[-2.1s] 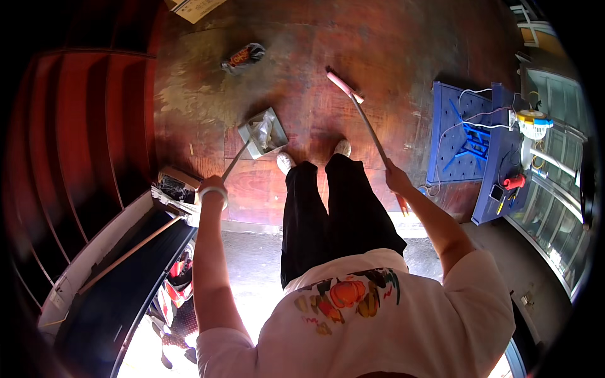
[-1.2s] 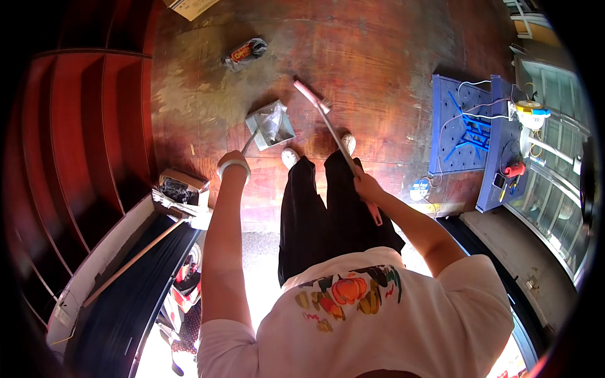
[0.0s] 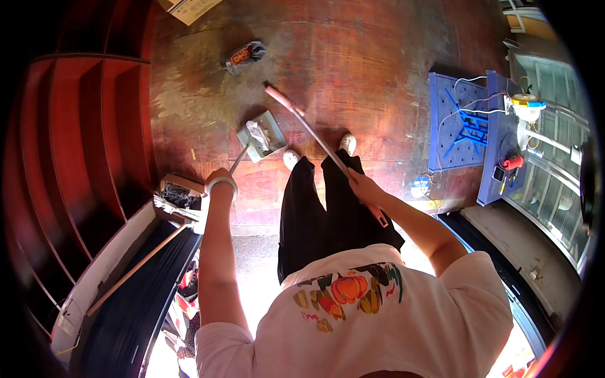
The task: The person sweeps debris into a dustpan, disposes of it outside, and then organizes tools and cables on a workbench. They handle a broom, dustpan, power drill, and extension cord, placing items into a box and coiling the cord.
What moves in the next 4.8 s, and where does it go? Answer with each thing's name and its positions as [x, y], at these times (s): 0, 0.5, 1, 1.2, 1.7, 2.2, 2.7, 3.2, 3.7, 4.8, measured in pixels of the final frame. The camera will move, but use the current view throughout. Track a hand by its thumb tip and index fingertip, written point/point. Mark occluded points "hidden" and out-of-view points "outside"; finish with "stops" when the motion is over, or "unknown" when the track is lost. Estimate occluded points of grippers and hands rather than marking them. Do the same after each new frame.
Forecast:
pink broom: [317, 138] [303, 143] [360, 96] [351, 83] [316, 76] [305, 68] [313, 73] stops
grey-green long-handled dustpan: [260, 139] [252, 142] [272, 87] [281, 28] outside outside outside [251, 19] [223, 23] [213, 35]
dark plastic trash bag: [244, 57] [244, 57] [244, 57] [244, 57] [244, 57] [244, 57] [244, 57] [226, 55] [233, 53] [234, 59]
crumpled clear plastic wrapper: [258, 134] [258, 134] [268, 88] [278, 36] outside outside [270, 1] [249, 24] [229, 30] [221, 45]
left hand: [228, 183]/[224, 181] [221, 194]/[218, 192] [237, 180]/[240, 187] [256, 144]/[259, 145] [280, 32]/[280, 39] [296, 35]/[299, 45] [238, 62]/[224, 66] [219, 51]/[219, 56] [207, 51]/[208, 53] [203, 66]/[205, 66]
right hand: [350, 180]/[347, 168] [345, 184]/[340, 176] [390, 150]/[387, 132] [387, 121]/[380, 104] [335, 89]/[344, 88] [295, 29]/[290, 31] [344, 48]/[342, 50] [334, 44]/[333, 46] [307, 40]/[311, 41] [302, 56]/[302, 50]

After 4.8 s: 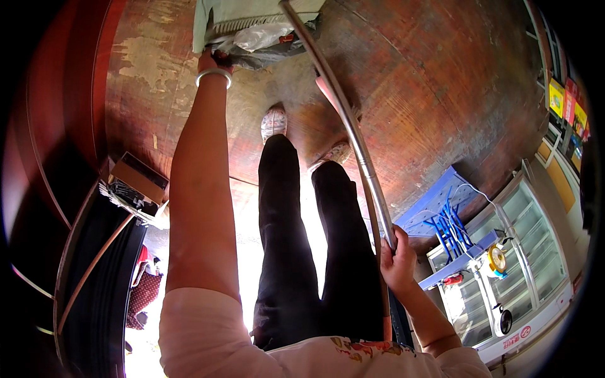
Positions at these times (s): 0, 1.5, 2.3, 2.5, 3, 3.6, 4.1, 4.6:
pink broom: [367, 194] [367, 194] [367, 194] [367, 194] [367, 194] [367, 194] [353, 171] [364, 199]
grey-green long-handled dustpan: [260, 17] [261, 24] [249, 32] [247, 25] [263, 21] [399, 51] [397, 70] [415, 105]
dark plastic trash bag: [265, 55] [258, 61] [260, 61] [259, 61] [262, 59] [287, 39] [266, 31] [296, 39]
crumpled clear plastic wrapper: [261, 37] [257, 52] [257, 52] [257, 52] [257, 52] [291, 42] [276, 40] hidden
left hand: [208, 46]/[211, 51] [210, 57]/[210, 57] [214, 59]/[210, 55] [215, 58]/[210, 53] [216, 55]/[215, 53] [286, 35]/[280, 38] [281, 25]/[262, 35] [272, 41]/[262, 44]
right hand: [385, 243]/[392, 227] [392, 240]/[400, 227] [392, 245]/[399, 232] [394, 246]/[401, 233] [398, 244]/[400, 233] [408, 246]/[398, 250] [387, 252]/[381, 250] [373, 273]/[369, 272]

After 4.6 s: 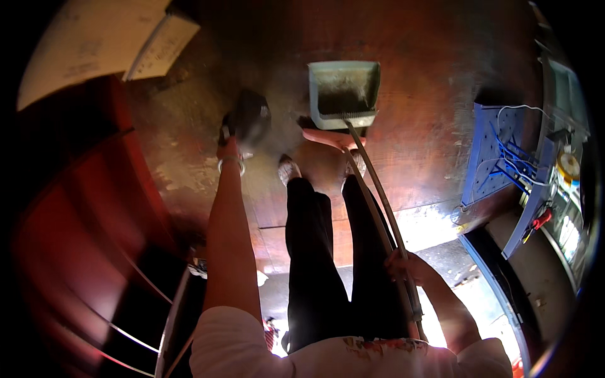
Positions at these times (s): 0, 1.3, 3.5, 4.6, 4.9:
pink broom: [369, 198] [345, 334] [466, 293] [459, 296] [457, 300]
grey-green long-handled dustpan: [344, 98] [396, 336] [475, 299] [471, 297] [463, 304]
dark plastic trash bag: [248, 118] [381, 222] [496, 256] [486, 261] [486, 261]
left hand: [233, 133]/[232, 137] [405, 279]/[397, 264] [501, 273]/[506, 270] [466, 308]/[463, 307] [457, 313]/[458, 311]
right hand: [394, 262]/[392, 262] [352, 354]/[352, 354] [470, 304]/[470, 304] [463, 300]/[462, 301] [457, 308]/[455, 308]

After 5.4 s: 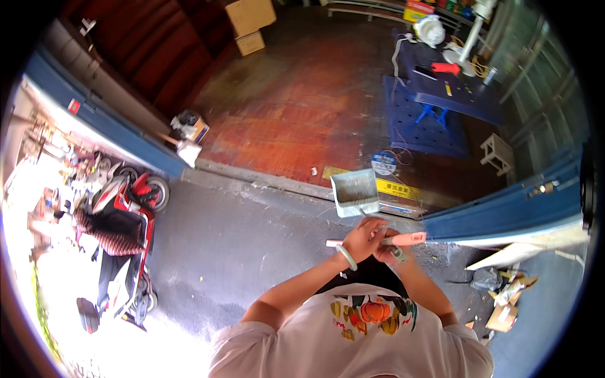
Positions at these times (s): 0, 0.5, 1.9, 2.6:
pink broom: [378, 241] [336, 164] outside outside
grey-green long-handled dustpan: [356, 196] [344, 121] [329, 2] outside
left hand: [383, 232]/[385, 224] [382, 118]/[357, 88] outside outside
right hand: [383, 229]/[377, 228] [366, 137]/[354, 134] [324, 6]/[320, 5] outside

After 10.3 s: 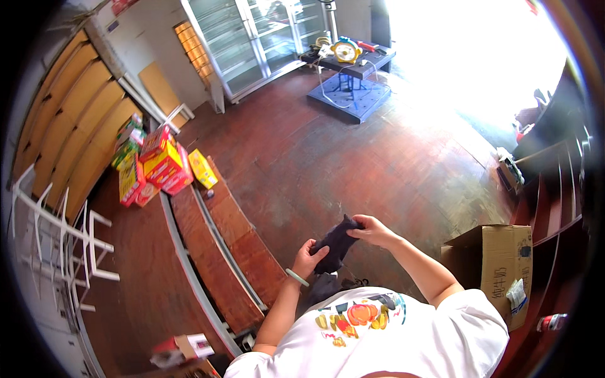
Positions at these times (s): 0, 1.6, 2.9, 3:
dark cloth rag: [336, 245] [355, 58] [390, 38] [389, 37]
left hand: [326, 246]/[322, 249] [350, 45]/[350, 49] [363, 68]/[361, 71] [365, 69]/[362, 71]
right hand: [349, 233]/[347, 228] [358, 61]/[358, 61] [391, 32]/[390, 33] [389, 32]/[389, 33]

